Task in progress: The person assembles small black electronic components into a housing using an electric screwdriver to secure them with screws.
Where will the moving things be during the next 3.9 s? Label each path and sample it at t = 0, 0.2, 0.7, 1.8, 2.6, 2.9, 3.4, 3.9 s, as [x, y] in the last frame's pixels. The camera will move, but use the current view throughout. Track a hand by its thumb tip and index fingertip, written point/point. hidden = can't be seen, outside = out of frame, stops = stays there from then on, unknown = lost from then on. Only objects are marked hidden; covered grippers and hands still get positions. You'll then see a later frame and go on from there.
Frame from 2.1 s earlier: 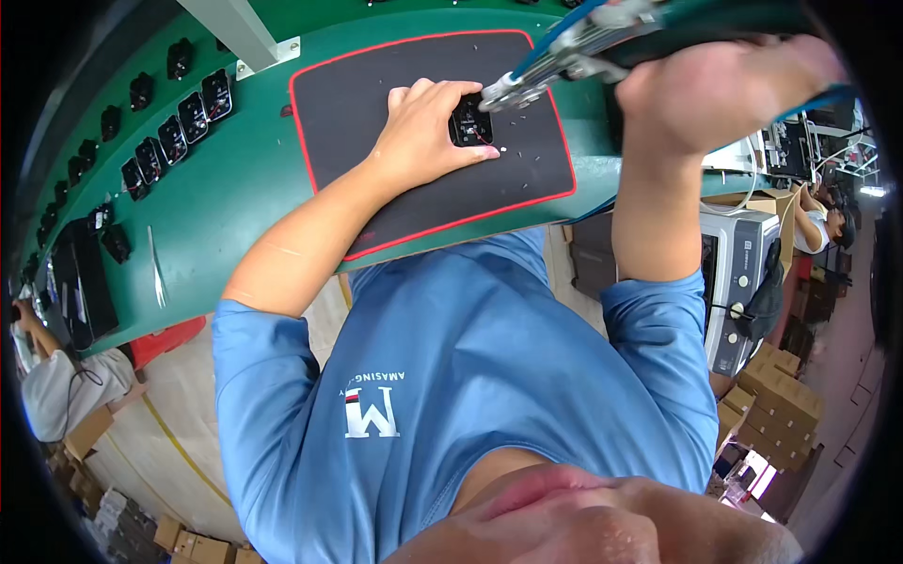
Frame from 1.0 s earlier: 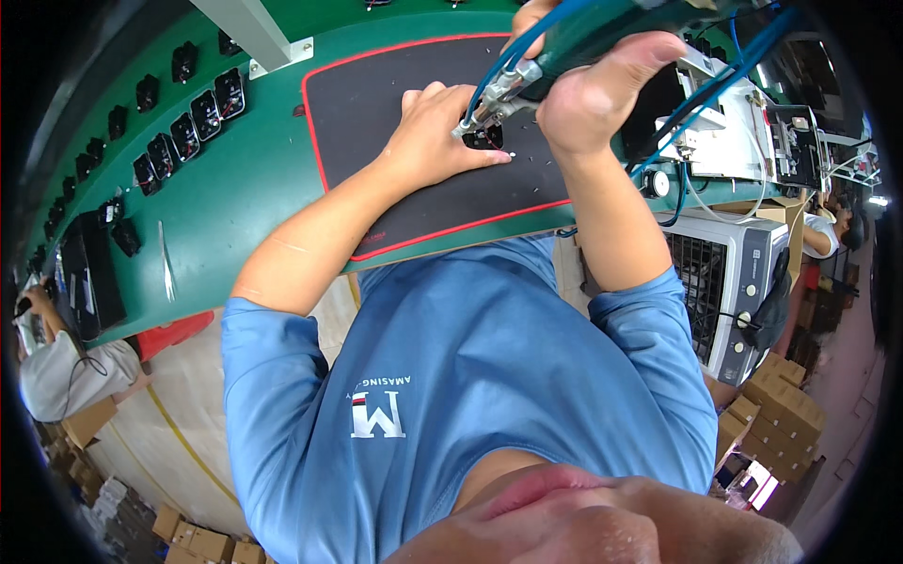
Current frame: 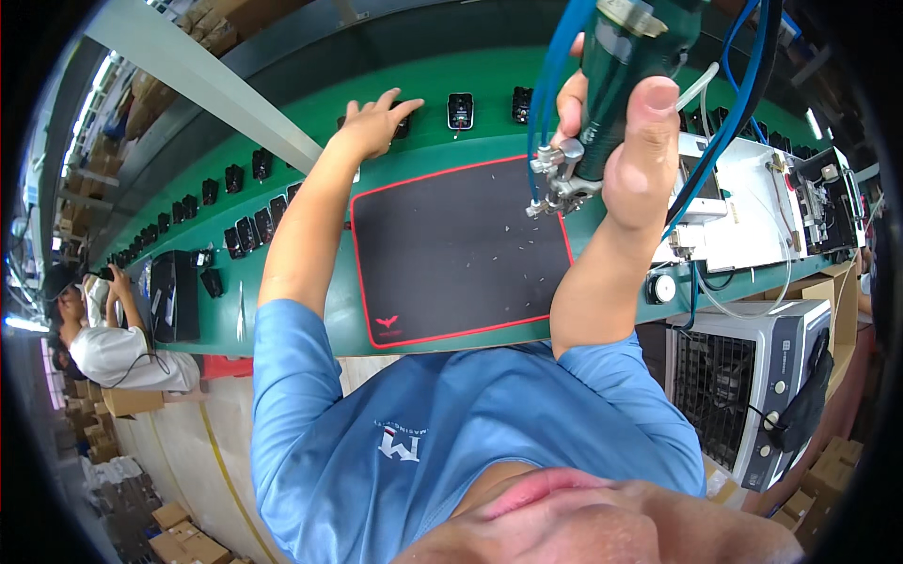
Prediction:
green electric screwdriver: [615, 92] [594, 90] [558, 150] [557, 204] [519, 203] [566, 177] [619, 126] [648, 177]
small black housing: [348, 151] [326, 146] stops
small black housing: [401, 125] [401, 125] [467, 254] [479, 265] [485, 269] [461, 237] [382, 123] [359, 132]
left hand: [370, 137]/[411, 101] [377, 149]/[418, 120] [501, 288]/[494, 208] [511, 294]/[500, 235] [511, 295]/[499, 234] [492, 268]/[484, 204] [398, 134]/[374, 96] [484, 278]/[465, 205]
right hand: [675, 82]/[565, 47] [646, 76]/[549, 47] [702, 125]/[519, 58] [780, 198]/[522, 46] [582, 223]/[488, 143] unknown

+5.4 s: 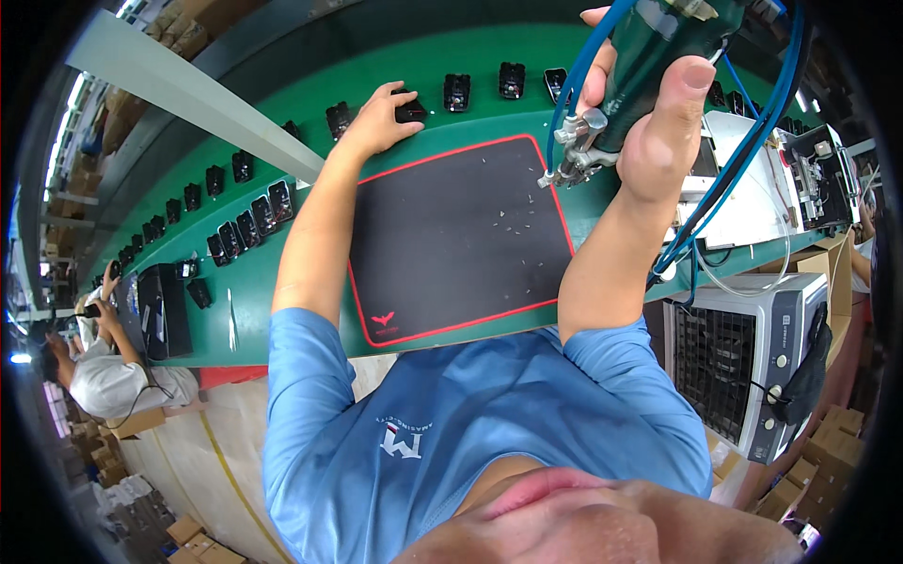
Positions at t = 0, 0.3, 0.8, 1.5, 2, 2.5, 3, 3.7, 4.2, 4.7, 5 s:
green electric screwdriver: [638, 78] [615, 76] [558, 182] [552, 224] [564, 177] [549, 175] [498, 199] [545, 181] [509, 189] [554, 177] [578, 143]
small black housing: [409, 110] [412, 118] [455, 264] stops
left hand: [416, 127]/[414, 94] [432, 131]/[414, 93] [487, 280]/[482, 219] [493, 280]/[489, 218] [492, 280]/[485, 221] [493, 281]/[486, 225] [494, 285]/[488, 229] [494, 284]/[483, 217] [497, 283]/[487, 225] [496, 282]/[490, 219] [495, 279]/[487, 215]
right hand: [721, 87]/[623, 31] [679, 72]/[571, 24] [738, 175]/[497, 84] [694, 255]/[506, 144] [793, 127]/[521, 27] [706, 136]/[495, 50] [608, 253]/[479, 119] [762, 228]/[526, 26] [654, 200]/[476, 102] [811, 164]/[481, 14] [796, 83]/outside

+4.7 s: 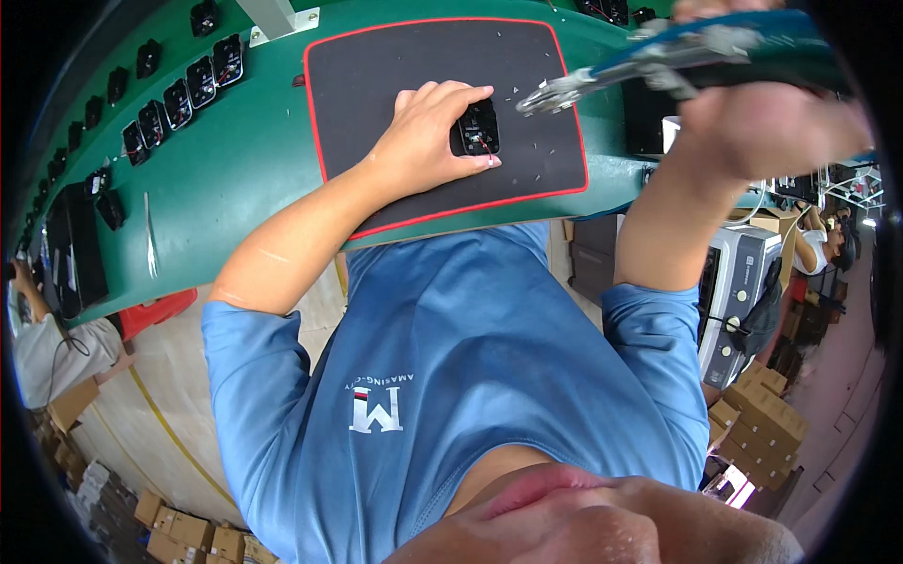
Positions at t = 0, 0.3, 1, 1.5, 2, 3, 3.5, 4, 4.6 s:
green electric screwdriver: [741, 54] [709, 36] [625, 57] [620, 58] [620, 57] [617, 56] [613, 61] [790, 46] [671, 4]
small black housing: [476, 128] [475, 128] [473, 134] [473, 134] [473, 135] [474, 136] [473, 137] [445, 89] [361, 25]
left hand: [486, 165]/[489, 95] [484, 162]/[486, 90] [488, 162]/[489, 93] [489, 163]/[490, 95] [488, 164]/[491, 96] [485, 167]/[489, 99] [487, 167]/[491, 101] [449, 116]/[455, 40] outside

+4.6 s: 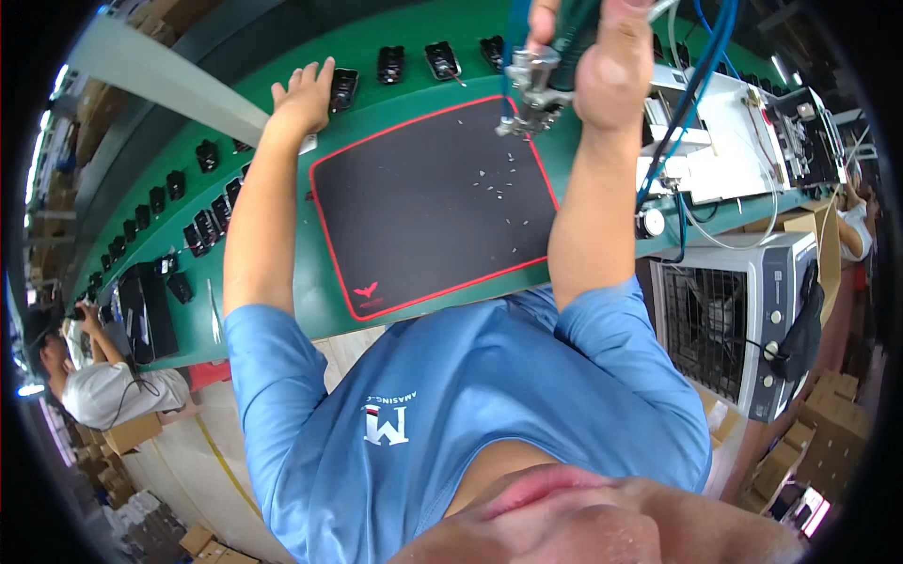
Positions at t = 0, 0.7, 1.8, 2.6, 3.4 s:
green electric screwdriver: [567, 42] [547, 54] [554, 57] [546, 76] [542, 65]
small black housing: [307, 185] [227, 173] stops
small black housing: [343, 89] [399, 146] [453, 210] stops
left hand: [310, 106]/[325, 64] [415, 162]/[404, 107] [482, 231]/[470, 170] stops
right hand: outside outside outside [711, 25]/outside outside

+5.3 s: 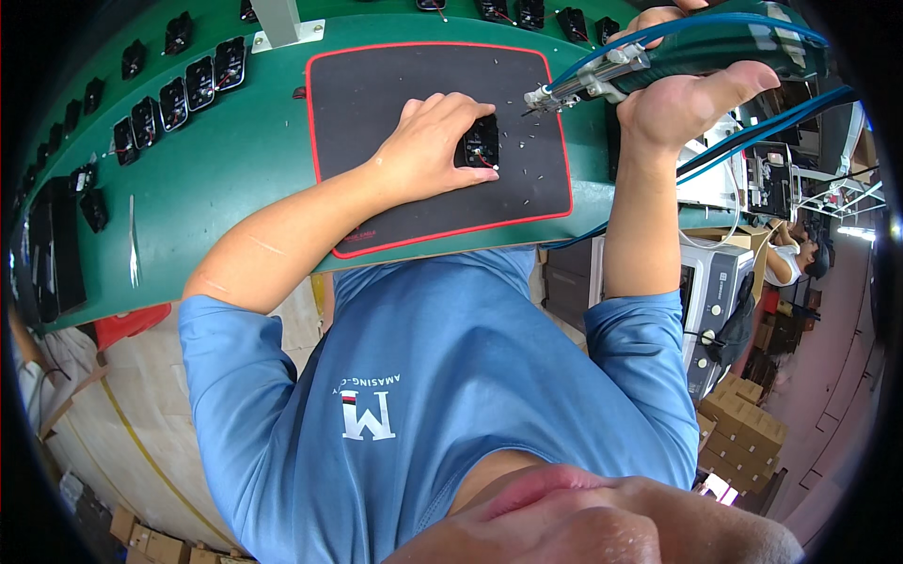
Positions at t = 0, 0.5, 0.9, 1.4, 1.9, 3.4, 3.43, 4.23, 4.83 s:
green electric screwdriver: [677, 54] [706, 60] [681, 59] [717, 57] [682, 56] [678, 96] [674, 100] [666, 107] [658, 104]
right hand: [799, 92]/outside [819, 97]/outside [788, 91]/[704, 1] [830, 108]/outside [792, 93]/[711, 1] [788, 140]/[684, 12] [783, 144]/[680, 17] [753, 152]/[647, 35] [787, 161]/[654, 22]

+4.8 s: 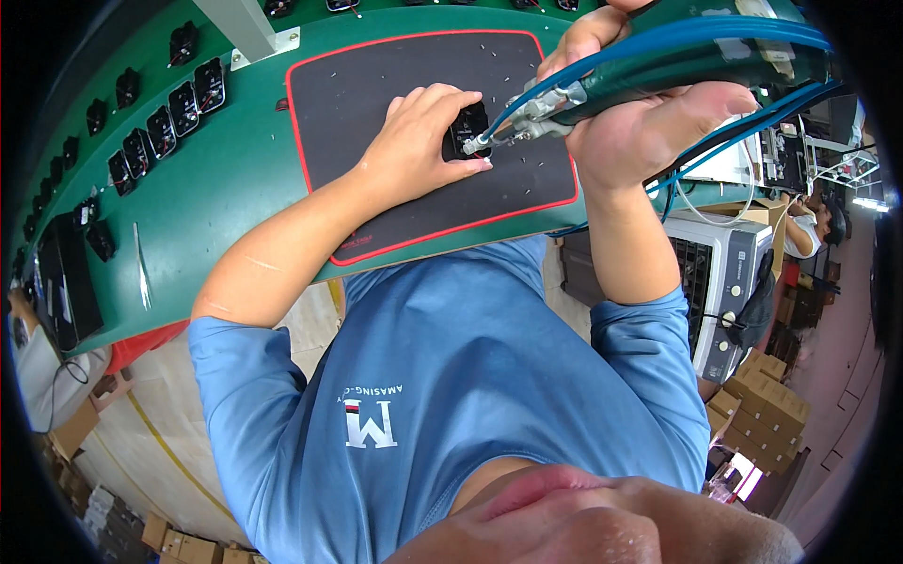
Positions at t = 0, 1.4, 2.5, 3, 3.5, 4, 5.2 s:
left hand: [479, 166]/[478, 104] [460, 146]/[471, 143] [473, 169]/[474, 94] stops

